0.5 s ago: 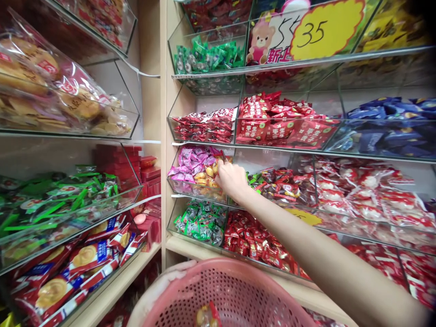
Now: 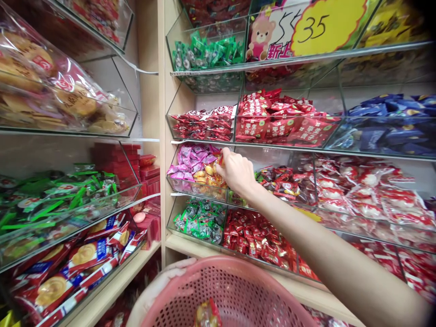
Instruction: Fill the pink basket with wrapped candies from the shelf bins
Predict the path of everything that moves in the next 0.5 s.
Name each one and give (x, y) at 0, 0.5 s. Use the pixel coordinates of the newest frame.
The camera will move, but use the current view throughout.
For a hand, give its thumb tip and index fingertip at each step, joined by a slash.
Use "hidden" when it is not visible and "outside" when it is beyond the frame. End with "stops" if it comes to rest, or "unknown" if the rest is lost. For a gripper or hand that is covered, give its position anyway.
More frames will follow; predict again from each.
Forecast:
gold candy in red-edged wrapper: (220, 162) (208, 249)
right hand: (219, 164)/(223, 158) (210, 258)/(208, 242)

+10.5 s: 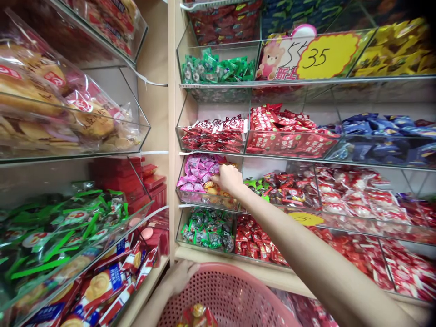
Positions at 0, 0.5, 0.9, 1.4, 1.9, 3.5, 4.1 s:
pink perforated plastic basket: (221, 300) (225, 305) (230, 326) outside hidden outside (228, 314)
gold candy in red-edged wrapper: hidden (221, 174) (225, 207) (197, 308) hidden hidden hidden
gold candy in red-edged wrapper: hidden hidden hidden hidden hidden (213, 263) (209, 301)
right hand: (213, 177)/(219, 173) (222, 173)/(223, 173) (229, 206)/(227, 208) (202, 301)/(198, 304) (213, 234)/(211, 235) (219, 267)/(214, 263) (219, 306)/(211, 294)

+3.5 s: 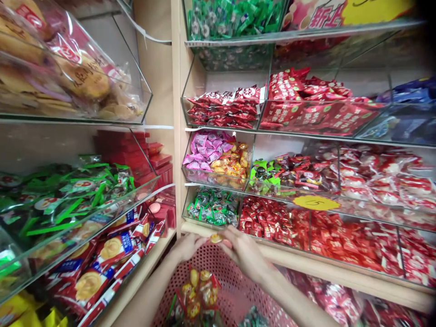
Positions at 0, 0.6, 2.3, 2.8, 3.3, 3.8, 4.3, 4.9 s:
pink perforated plastic basket: (221, 291) (229, 281) (228, 266) (230, 267) (226, 286) (229, 272) (229, 264) (228, 254)
gold candy in red-edged wrapper: (216, 238) (211, 269) hidden hidden hidden hidden hidden hidden
gold candy in red-edged wrapper: hidden hidden hidden (234, 148) (206, 243) (205, 271) hidden hidden
right hand: (222, 242)/(217, 238) (220, 273)/(213, 263) unknown

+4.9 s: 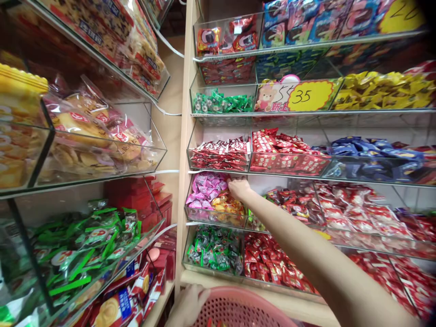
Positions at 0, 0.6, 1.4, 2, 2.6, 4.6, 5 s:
pink perforated plastic basket: (238, 311) (237, 312) (239, 322) (241, 324) (242, 326) (240, 315) (234, 319)
right hand: (232, 187)/(230, 184) (231, 191)/(230, 186) (229, 191)/(227, 181) (231, 194)/(232, 193) (232, 191)/(228, 192) unknown

